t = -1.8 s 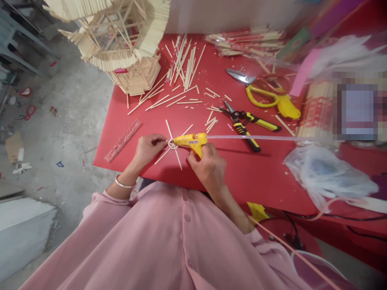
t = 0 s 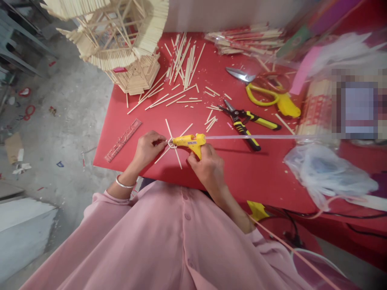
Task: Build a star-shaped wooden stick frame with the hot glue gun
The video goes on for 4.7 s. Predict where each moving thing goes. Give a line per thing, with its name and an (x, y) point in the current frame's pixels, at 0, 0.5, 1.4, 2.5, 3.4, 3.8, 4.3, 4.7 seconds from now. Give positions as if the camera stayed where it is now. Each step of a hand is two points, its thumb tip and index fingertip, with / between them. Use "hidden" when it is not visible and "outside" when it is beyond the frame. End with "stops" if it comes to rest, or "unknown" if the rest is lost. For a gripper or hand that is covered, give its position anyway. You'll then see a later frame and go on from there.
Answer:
yellow hot glue gun: (192, 142) (192, 142) (238, 165) (233, 166) stops
left hand: (165, 142)/(167, 143) (165, 142)/(167, 143) (173, 142)/(174, 142) (166, 144)/(168, 146) (166, 139)/(169, 143) stops
right hand: (195, 153)/(196, 147) (194, 152)/(196, 148) (236, 172)/(244, 174) (168, 144)/(168, 146) (172, 142)/(174, 143) stops

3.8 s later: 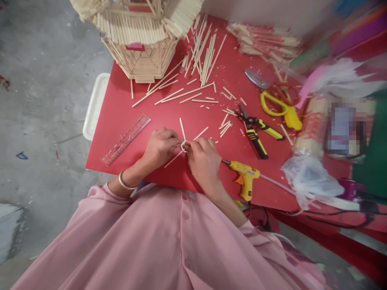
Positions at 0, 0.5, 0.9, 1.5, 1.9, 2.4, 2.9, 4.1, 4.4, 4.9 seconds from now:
right hand: (188, 146)/(186, 147) (186, 147)/(185, 145) (188, 150)/(187, 148) (187, 149)/(184, 147) (187, 149)/(186, 148) (187, 147)/(185, 145) (188, 148)/(186, 145) (187, 146)/(183, 143) (189, 147)/(186, 143) (213, 161)/(209, 158)

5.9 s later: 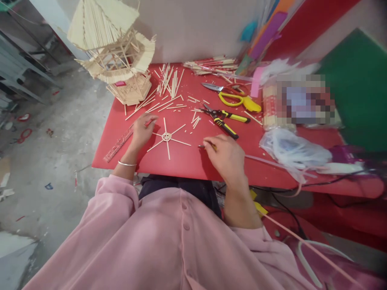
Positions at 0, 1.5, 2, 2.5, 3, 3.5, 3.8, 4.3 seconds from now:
short wooden stick piece: hidden hidden hidden hidden hidden hidden (178, 112) (160, 130)
left hand: (154, 121)/(159, 120) (164, 130)/(162, 136) (162, 128)/(159, 131) (161, 130)/(158, 129) (159, 125)/(160, 126) (157, 125)/(160, 125) (157, 122)/(159, 122) (163, 127)/(163, 134)
right hand: (206, 143)/(202, 142) (166, 131)/(166, 133) (194, 140)/(193, 139) (222, 164)/(229, 159) (194, 124)/(193, 125) (176, 111)/(178, 110) (176, 108)/(176, 110) (162, 128)/(160, 131)

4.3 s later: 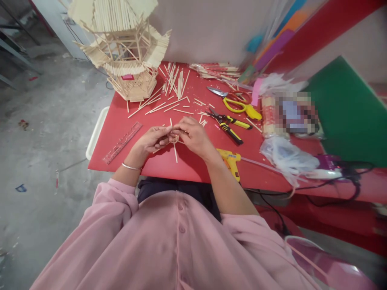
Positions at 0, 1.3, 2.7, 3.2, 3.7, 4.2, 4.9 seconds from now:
yellow hot glue gun: (230, 159) (201, 134) (191, 131) stops
short wooden stick piece: (171, 131) (163, 126) stops
left hand: (175, 128)/(173, 136) (165, 129)/(161, 127) (167, 131)/(164, 129) stops
right hand: (174, 129)/(170, 132) (196, 146)/(205, 141) (193, 141)/(198, 136) stops

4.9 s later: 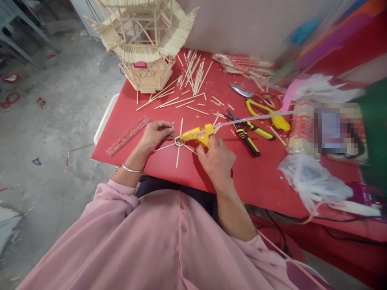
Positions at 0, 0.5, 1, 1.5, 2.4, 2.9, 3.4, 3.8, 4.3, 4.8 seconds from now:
yellow hot glue gun: (200, 135) (200, 135) (201, 137) (253, 166) (244, 169) stops
short wooden stick piece: (174, 123) (173, 123) (173, 123) (173, 124) (178, 134) (179, 135) hidden hidden hidden hidden
left hand: (175, 130)/(171, 128) (176, 130)/(171, 128) (177, 130)/(171, 128) (176, 128)/(172, 127) (179, 136)/(177, 136) (179, 134)/(176, 136) (169, 130)/(172, 132) (170, 132)/(172, 136) stops
right hand: (202, 145)/(207, 139) (203, 145)/(207, 139) (201, 146)/(208, 141) (236, 176)/(242, 176) (181, 136)/(180, 136) (180, 135)/(179, 137) (179, 140)/(180, 143) stops

